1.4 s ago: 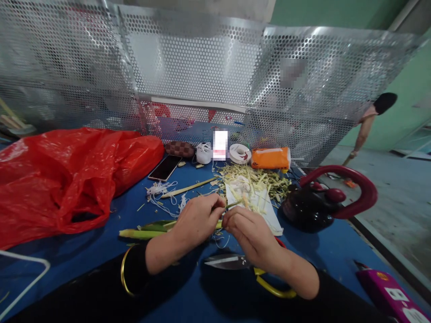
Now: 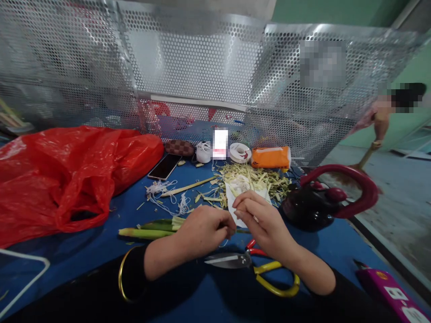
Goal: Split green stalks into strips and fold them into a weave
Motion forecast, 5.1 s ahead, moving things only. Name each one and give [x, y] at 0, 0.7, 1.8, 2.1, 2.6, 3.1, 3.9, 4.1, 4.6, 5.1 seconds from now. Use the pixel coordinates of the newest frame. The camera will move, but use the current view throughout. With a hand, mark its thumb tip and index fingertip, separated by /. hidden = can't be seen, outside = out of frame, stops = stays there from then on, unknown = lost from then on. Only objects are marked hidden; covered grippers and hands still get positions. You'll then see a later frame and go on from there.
green leaf stalk with split strips: hidden [205, 227] [209, 230] [209, 232] [208, 238] [213, 239] [210, 241] [210, 242] [212, 238] [211, 238]
left hand: [225, 229]/[233, 237] [232, 204]/[229, 206] [236, 206]/[231, 213] [233, 204]/[231, 208] [228, 205]/[227, 205] [229, 203]/[228, 203] [226, 206]/[220, 203] [228, 207]/[221, 205] [231, 206]/[226, 203] [233, 212]/[228, 209]
right hand: [240, 211]/[242, 224] [235, 220]/[235, 230] [237, 201]/[237, 209] [239, 195]/[233, 195] [241, 205]/[235, 215] [227, 216]/[224, 217] [232, 206]/[234, 213] [226, 216]/[228, 221] [233, 207]/[237, 213] [231, 210]/[236, 216]

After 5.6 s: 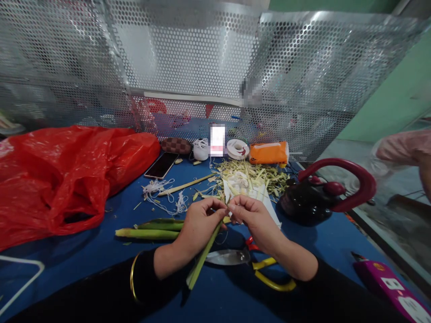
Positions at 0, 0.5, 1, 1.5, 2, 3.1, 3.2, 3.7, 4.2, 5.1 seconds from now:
green leaf stalk with split strips: [208, 247] [203, 248] [206, 246] [225, 255] [230, 264] [231, 267] [231, 267] [228, 267] [228, 263] [224, 266]
dark green stalk with pale end: [178, 224] [178, 224] [178, 224] [178, 224] [178, 224] [178, 224] [178, 224] [178, 224] [178, 224] [187, 213]
left hand: [229, 209]/[229, 212] [226, 207]/[223, 209] [224, 209]/[223, 212] [227, 209]/[223, 211] [228, 219]/[226, 219] [232, 219]/[230, 220] [232, 220]/[229, 220] [232, 216]/[225, 217] [232, 220]/[224, 218] [226, 216]/[228, 214]
right hand: [229, 204]/[232, 211] [228, 211]/[232, 224] [230, 208]/[233, 219] [228, 210]/[230, 220] [227, 213]/[230, 219] [233, 217]/[230, 221] [233, 216]/[230, 222] [237, 218]/[236, 224] [236, 214]/[232, 216] [229, 217]/[225, 215]

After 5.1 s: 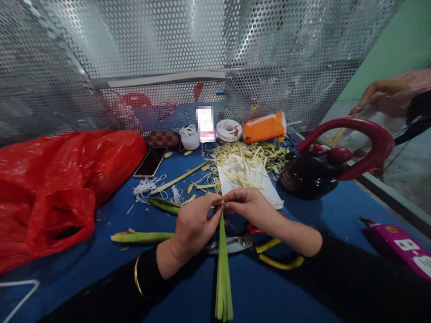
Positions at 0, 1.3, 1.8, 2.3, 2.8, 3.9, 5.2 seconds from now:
green leaf stalk with split strips: [223, 258] [217, 253] [218, 255] [217, 256] [221, 254] [225, 259] [229, 244]
left hand: [220, 206]/[223, 204] [216, 203]/[220, 202] [218, 202]/[218, 202] [219, 201]/[218, 204] [219, 198]/[216, 201] [220, 204]/[219, 207] [225, 200]/[222, 207]
right hand: [224, 207]/[220, 205] [224, 209]/[227, 215] [225, 211]/[221, 210] [226, 207]/[224, 212] [220, 219]/[226, 209] [218, 227]/[223, 214] [219, 212]/[229, 204]

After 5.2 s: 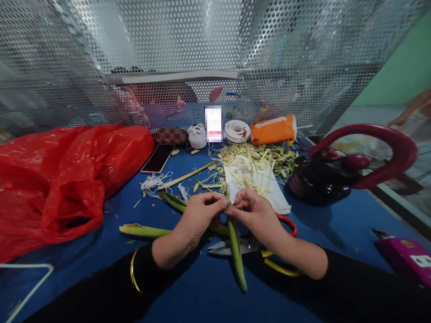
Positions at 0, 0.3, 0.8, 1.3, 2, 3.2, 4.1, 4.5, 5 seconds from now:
green leaf stalk with split strips: [235, 245] [232, 245] [232, 247] [232, 247] [244, 258] [239, 261] [241, 256] [240, 257] [236, 261]
right hand: [226, 212]/[236, 205] [227, 210]/[234, 204] [233, 202]/[236, 211] [233, 202]/[236, 210] [235, 199]/[239, 209] [229, 208]/[232, 215] [230, 207]/[232, 212] [230, 207]/[233, 212] [234, 207]/[238, 215]

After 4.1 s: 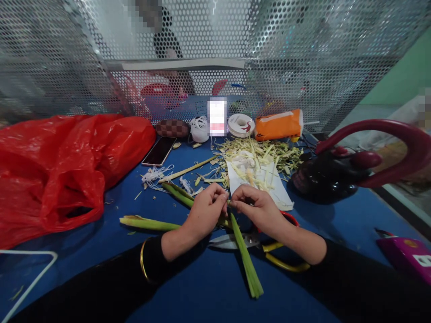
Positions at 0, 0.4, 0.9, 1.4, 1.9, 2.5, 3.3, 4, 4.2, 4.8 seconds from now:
green leaf stalk with split strips: [243, 250] [242, 251] [238, 255] [230, 254] [231, 257] [232, 253] [232, 247] [234, 249] stops
left hand: [229, 194]/[227, 200] [228, 195]/[226, 200] [229, 197]/[227, 203] [234, 198]/[231, 205] [232, 208]/[236, 214] [235, 204]/[233, 211] [233, 203]/[229, 202] [233, 203]/[229, 204] [232, 202]/[232, 204] [228, 203]/[231, 204]
right hand: [232, 201]/[235, 207] [233, 201]/[236, 206] [236, 201]/[240, 210] [231, 203]/[235, 209] [231, 204]/[236, 209] [232, 205]/[233, 202] [234, 219]/[241, 224] [234, 202]/[234, 193] [236, 202]/[234, 192] [234, 203]/[235, 196]

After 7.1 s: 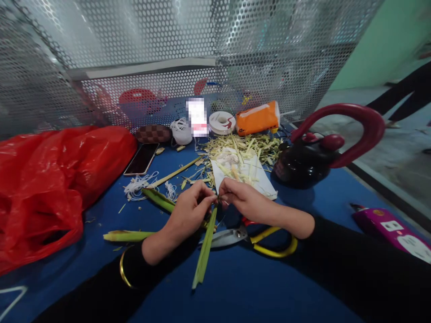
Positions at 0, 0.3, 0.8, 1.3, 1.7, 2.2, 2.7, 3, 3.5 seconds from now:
green leaf stalk with split strips: [207, 242] [209, 244] [209, 261] [196, 261] [169, 248] [155, 242] [155, 227] [149, 235] [158, 227]
scissors with red and yellow handles: [242, 233] [242, 233] [242, 233] [242, 233] [242, 233] [242, 236] [239, 239] [249, 226] [219, 255]
left hand: [216, 196]/[213, 199] [213, 195]/[210, 200] [217, 194]/[211, 191] [223, 228]/[220, 228] [193, 206]/[203, 205] [180, 202]/[184, 196] [171, 207]/[178, 190] [162, 193]/[172, 194] [180, 200]/[188, 209]
right hand: [225, 198]/[224, 200] [223, 200]/[220, 201] [213, 211]/[220, 214] [227, 212]/[230, 217] [235, 219]/[238, 217] [265, 241]/[234, 219] [268, 246]/[233, 231] [250, 244]/[229, 212] [241, 257]/[215, 277]

